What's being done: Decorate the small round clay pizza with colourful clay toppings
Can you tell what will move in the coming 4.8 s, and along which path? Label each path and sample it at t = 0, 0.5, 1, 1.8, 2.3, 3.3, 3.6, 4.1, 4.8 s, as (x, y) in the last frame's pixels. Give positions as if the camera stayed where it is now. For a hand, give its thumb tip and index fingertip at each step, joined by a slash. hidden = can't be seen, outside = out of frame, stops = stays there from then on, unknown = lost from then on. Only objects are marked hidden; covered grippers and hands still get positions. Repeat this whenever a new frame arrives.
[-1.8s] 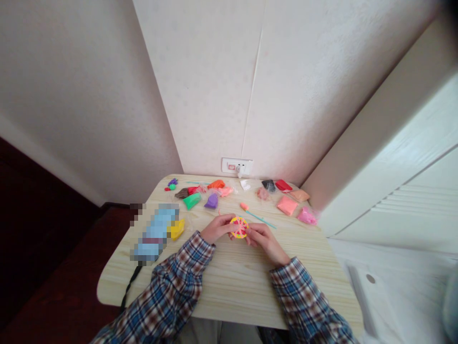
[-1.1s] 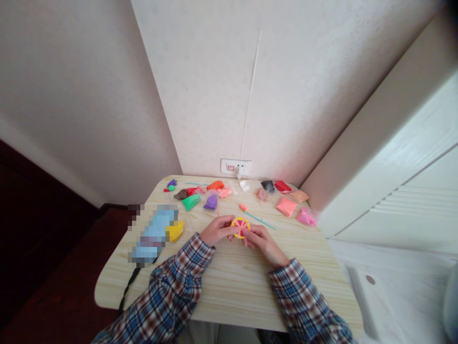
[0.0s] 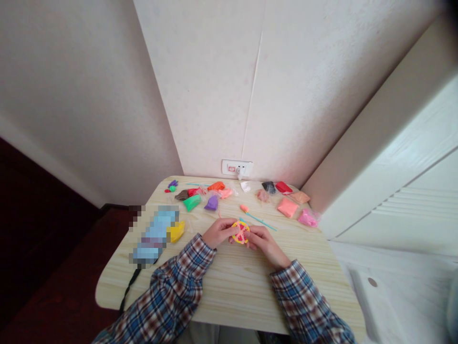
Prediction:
round yellow clay pizza: (240, 232) (239, 231) (239, 232) (240, 237) (239, 238) (237, 231) (237, 231) (237, 245) (235, 244)
teal plastic clay knife: hidden hidden (243, 220) (243, 220) (243, 220) (252, 229) (253, 228) (255, 229) (248, 233)
left hand: (245, 229)/(240, 236) (244, 226)/(240, 233) (245, 231)/(241, 236) (246, 232)/(236, 239) (244, 234)/(235, 240) (238, 240)/(238, 224) (239, 242)/(239, 223) (237, 244)/(241, 237) (227, 232)/(232, 227)
right hand: (242, 232)/(242, 246) (243, 230)/(248, 247) (245, 228)/(247, 245) (242, 231)/(241, 245) (255, 217)/(256, 223) (256, 226)/(255, 229) (255, 227)/(254, 227) (257, 227)/(257, 228) (249, 231)/(249, 235)

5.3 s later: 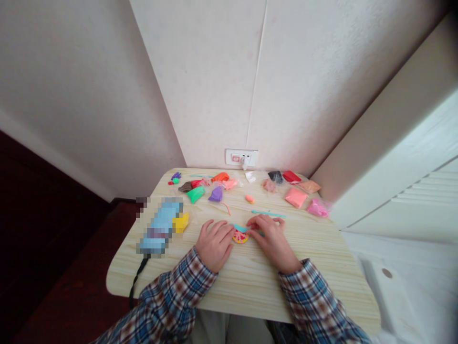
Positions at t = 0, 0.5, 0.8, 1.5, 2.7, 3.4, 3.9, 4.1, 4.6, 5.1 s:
teal plastic clay knife: (248, 230) (248, 229) (250, 229) (250, 232) (249, 239) (248, 241) (248, 243) (247, 244) (248, 239) (247, 235)
left hand: (231, 245)/(239, 232) (231, 248)/(240, 231) (230, 249)/(240, 231) (228, 247)/(239, 232) (224, 249)/(236, 235) (223, 251)/(235, 241) (224, 249)/(235, 242) (224, 248)/(235, 244) (222, 247)/(234, 237) (222, 246)/(234, 234)
right hand: (249, 227)/(247, 229) (253, 227)/(249, 232) (251, 228)/(249, 230) (252, 232)/(251, 233) (254, 234)/(252, 237) (253, 239)/(251, 241) (253, 241)/(251, 242) (253, 241)/(252, 245) (251, 236)/(250, 238) (250, 233)/(250, 236)

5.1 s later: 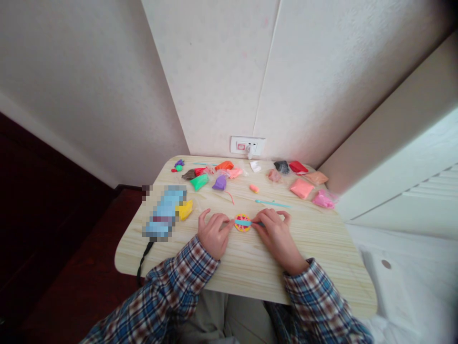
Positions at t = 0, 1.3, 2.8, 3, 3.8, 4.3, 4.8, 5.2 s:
teal plastic clay knife: (250, 224) (250, 219) (252, 217) (252, 218) (257, 210) (263, 207) (262, 209) (259, 211)
left hand: (225, 233)/(237, 222) (224, 232)/(236, 216) (226, 232)/(239, 215) (226, 231)/(239, 216) (246, 233)/(244, 214) (233, 212)/(238, 216) (234, 230)/(242, 218) (238, 244)/(246, 225)
right hand: (253, 222)/(253, 225) (255, 218)/(254, 221) (254, 218)/(253, 219) (255, 217)/(253, 220) (265, 213)/(262, 213) (272, 210)/(268, 211) (269, 212)/(266, 212) (265, 215)/(263, 214)

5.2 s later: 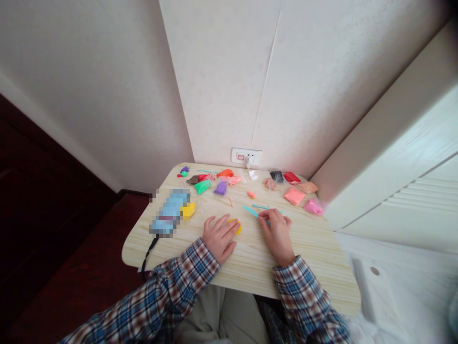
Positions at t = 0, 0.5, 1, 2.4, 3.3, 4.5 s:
teal plastic clay knife: (255, 214) (244, 223) (242, 224) (242, 225) (242, 228) (242, 234)
left hand: (235, 242)/(243, 226) (225, 234)/(230, 220) (224, 235)/(231, 222) (224, 234)/(232, 223) (221, 239)/(232, 227) (221, 243)/(232, 234)
right hand: (261, 217)/(259, 217) (245, 223)/(244, 224) (244, 224)/(243, 225) (244, 224)/(244, 227) (245, 227)/(244, 229) (244, 233)/(243, 235)

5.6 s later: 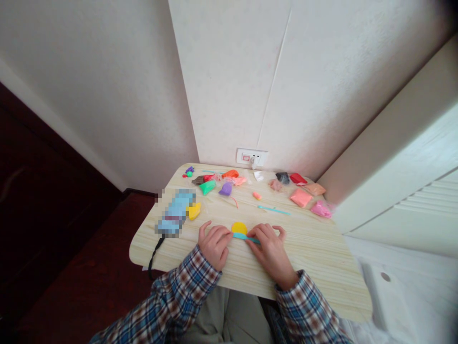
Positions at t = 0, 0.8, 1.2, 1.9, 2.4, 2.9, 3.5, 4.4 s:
teal plastic clay knife: (247, 238) (247, 240) (253, 232) (259, 225) (260, 226) (261, 226) (260, 221) (255, 223)
left hand: (225, 246)/(236, 235) (225, 243)/(236, 238) (228, 242)/(236, 228) (240, 227)/(241, 227) (238, 236)/(245, 224) (229, 232)/(235, 219) (241, 246)/(248, 225) (242, 244)/(248, 227)
right hand: (249, 238)/(249, 239) (247, 240)/(249, 242) (255, 233)/(256, 234) (265, 226)/(265, 227) (264, 226)/(265, 228) (265, 224)/(264, 228) (264, 221)/(261, 224) (256, 225)/(255, 232)

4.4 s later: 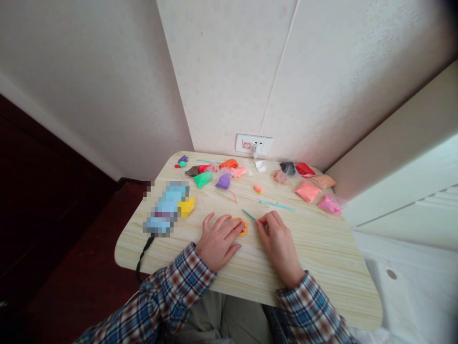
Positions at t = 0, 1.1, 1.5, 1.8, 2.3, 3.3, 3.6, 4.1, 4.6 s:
round yellow clay pizza: (242, 226) (237, 227) (238, 226) (237, 227) (236, 226) (234, 230) stops
teal plastic clay knife: (255, 221) (249, 229) (251, 228) (251, 229) (261, 226) (250, 232) (259, 225) (246, 231) (254, 226)
left hand: (240, 245)/(247, 225) (240, 234)/(240, 216) (240, 235)/(240, 217) (241, 236)/(239, 218) (240, 239)/(239, 214) (239, 243)/(235, 216) (234, 239)/(234, 220) (234, 238)/(235, 218) (234, 243)/(230, 219)
right hand: (256, 223)/(255, 231) (258, 230)/(257, 236) (257, 230)/(257, 236) (256, 231)/(255, 237) (265, 229)/(263, 234) (257, 232)/(256, 239) stops

